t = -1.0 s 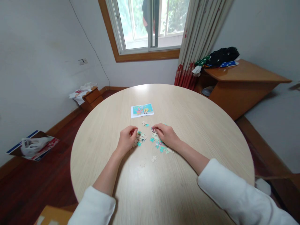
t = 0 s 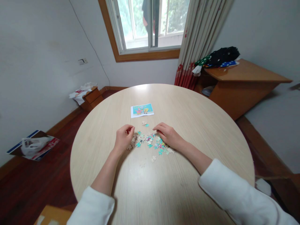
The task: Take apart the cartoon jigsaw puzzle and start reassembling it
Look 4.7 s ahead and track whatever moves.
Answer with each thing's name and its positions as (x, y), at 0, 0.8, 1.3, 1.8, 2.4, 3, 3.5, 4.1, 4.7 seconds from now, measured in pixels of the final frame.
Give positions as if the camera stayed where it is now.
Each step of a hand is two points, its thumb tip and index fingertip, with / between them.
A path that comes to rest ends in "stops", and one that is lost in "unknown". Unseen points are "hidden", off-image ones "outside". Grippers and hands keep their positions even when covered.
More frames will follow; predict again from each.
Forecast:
left hand: (134, 128)/(135, 131) (140, 134)/(139, 130) (141, 140)/(145, 136) (142, 136)/(146, 136) (142, 135)/(144, 135) (156, 143)/(159, 142) (152, 139)/(152, 143) (151, 142)/(149, 145) (158, 144)/(157, 143)
right hand: (157, 132)/(152, 131) (161, 130)/(155, 130) (168, 148)/(160, 134) (161, 134)/(163, 136) (171, 149)/(167, 146) (160, 145)/(161, 146) (158, 143)/(162, 148) (167, 148)/(165, 145) (160, 140)/(163, 144)

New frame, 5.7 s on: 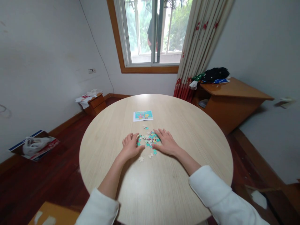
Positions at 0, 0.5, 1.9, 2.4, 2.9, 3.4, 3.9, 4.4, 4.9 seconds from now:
left hand: (142, 145)/(139, 135) (141, 142)/(145, 139) (146, 129)/(148, 131) (143, 138)/(140, 129) (144, 141)/(147, 138) (140, 139)/(141, 133) (151, 139)/(150, 132) (145, 128)/(147, 126) (150, 141)/(147, 126)
right hand: (152, 145)/(154, 130) (147, 142)/(146, 141) (147, 129)/(145, 131) (144, 129)/(142, 125) (145, 129)/(145, 130) unknown

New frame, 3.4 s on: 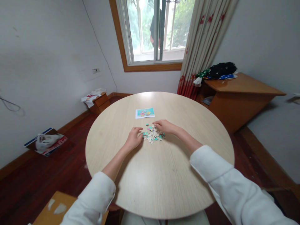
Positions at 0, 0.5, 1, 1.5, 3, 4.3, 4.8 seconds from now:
left hand: (142, 135)/(143, 129) (153, 135)/(151, 129) (147, 125)/(148, 122) (152, 137)/(149, 123) (147, 122)/(145, 118) (136, 122)/(139, 121) (125, 131)/(123, 136)

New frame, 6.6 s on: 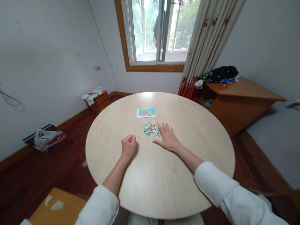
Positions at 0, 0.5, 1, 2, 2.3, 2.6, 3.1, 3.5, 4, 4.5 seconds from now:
pile of jigsaw puzzle pieces: (152, 130) (145, 127) (146, 127) (149, 125) (156, 124) (158, 124) (162, 124) (163, 122) (165, 124) (165, 124)
left hand: (134, 136)/(129, 143) (136, 135)/(132, 143) (136, 134)/(132, 141) (134, 134)/(129, 140) (134, 134)/(129, 140) (134, 134)/(129, 140) (141, 138)/(142, 140) (149, 132)/(144, 125) (143, 128)/(146, 125) (138, 126)/(140, 125)
right hand: (153, 141)/(158, 124) (141, 130)/(142, 124) (146, 126)/(144, 126) (143, 131)/(144, 124) (152, 125)/(153, 119) (157, 122)/(155, 119) (162, 125)/(162, 119) (157, 128)/(158, 123) (148, 126)/(143, 121) (147, 127)/(141, 122)

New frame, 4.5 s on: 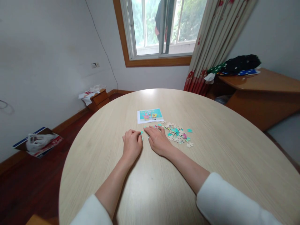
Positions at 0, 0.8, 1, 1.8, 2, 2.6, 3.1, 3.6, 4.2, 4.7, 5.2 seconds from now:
teal jigsaw piece: (142, 133) (138, 131) (137, 131) (135, 132) (134, 133) (135, 135) (132, 135) stops
teal jigsaw piece: (144, 129) (144, 130) (143, 131) (143, 132) (143, 133) (140, 136) (135, 137) stops
pale green jigsaw piece: (141, 140) (141, 140) (141, 140) (141, 140) (141, 140) (141, 140) (140, 138) (144, 140) (134, 138) (126, 136) (126, 136)
left hand: (139, 135)/(141, 134) (137, 136)/(139, 133) (138, 136)/(139, 133) (132, 135)/(137, 134) (131, 136)/(136, 135) (138, 136)/(142, 131) (137, 137)/(140, 134) (140, 142)/(146, 141) (143, 146)/(147, 150) (145, 151)/(147, 144) (146, 147)/(144, 142)
right hand: (151, 137)/(143, 130) (151, 137)/(143, 131) (151, 137)/(142, 131) (151, 136)/(143, 131) (151, 136)/(143, 131) (150, 137)/(141, 134) (147, 138)/(141, 138) (155, 134)/(147, 133) (153, 140)/(145, 139) (155, 144)/(144, 140) (160, 136)/(154, 128)

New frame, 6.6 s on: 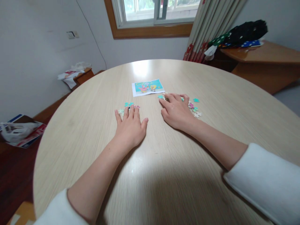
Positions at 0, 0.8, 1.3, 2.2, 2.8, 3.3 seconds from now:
pile of jigsaw puzzle pieces: (187, 105) (187, 105) (187, 105) (187, 105) (184, 100) (190, 102)
light teal jigsaw piece: hidden hidden (157, 109) (148, 112) hidden hidden
left hand: (144, 117)/(137, 106) (142, 115)/(135, 104) (142, 115)/(137, 106) (141, 114)/(146, 108) (138, 114)/(140, 112) (135, 112)/(134, 107)
right hand: (164, 107)/(158, 102) (163, 107)/(156, 109) (158, 108)/(155, 110) (158, 114)/(150, 114) (175, 105)/(169, 98) (166, 105)/(162, 105)

